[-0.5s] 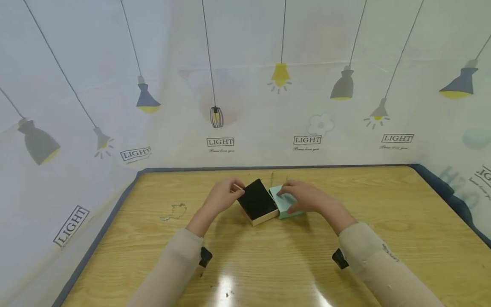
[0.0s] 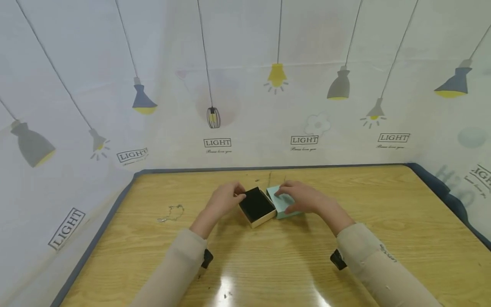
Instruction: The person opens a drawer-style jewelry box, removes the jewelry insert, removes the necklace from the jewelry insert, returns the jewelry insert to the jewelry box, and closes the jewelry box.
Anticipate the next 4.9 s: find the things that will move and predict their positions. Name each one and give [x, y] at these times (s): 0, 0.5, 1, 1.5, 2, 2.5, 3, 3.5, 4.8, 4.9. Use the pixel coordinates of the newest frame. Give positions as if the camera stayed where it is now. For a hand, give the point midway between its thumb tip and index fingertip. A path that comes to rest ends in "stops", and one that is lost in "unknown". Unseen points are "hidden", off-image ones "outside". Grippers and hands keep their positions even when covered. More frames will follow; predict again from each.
black foam jewelry insert: [256, 204] [257, 203] [259, 204] [261, 206] [261, 205] [260, 206] [265, 205] [266, 206] [261, 205] [262, 204]
left hand: [246, 192] [252, 202] [254, 206] [256, 208] [254, 214] [254, 219] [267, 209] [269, 207] [249, 195] [249, 194]

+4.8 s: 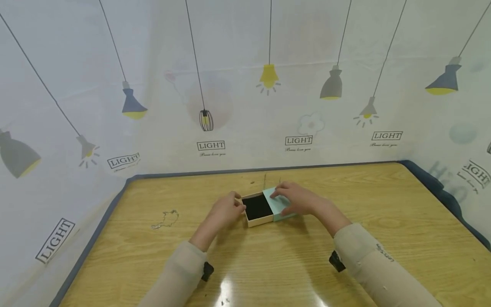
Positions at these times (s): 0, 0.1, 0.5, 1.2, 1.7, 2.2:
left hand: [244, 198] [244, 197] [248, 198] [257, 199] [259, 198] [267, 198]

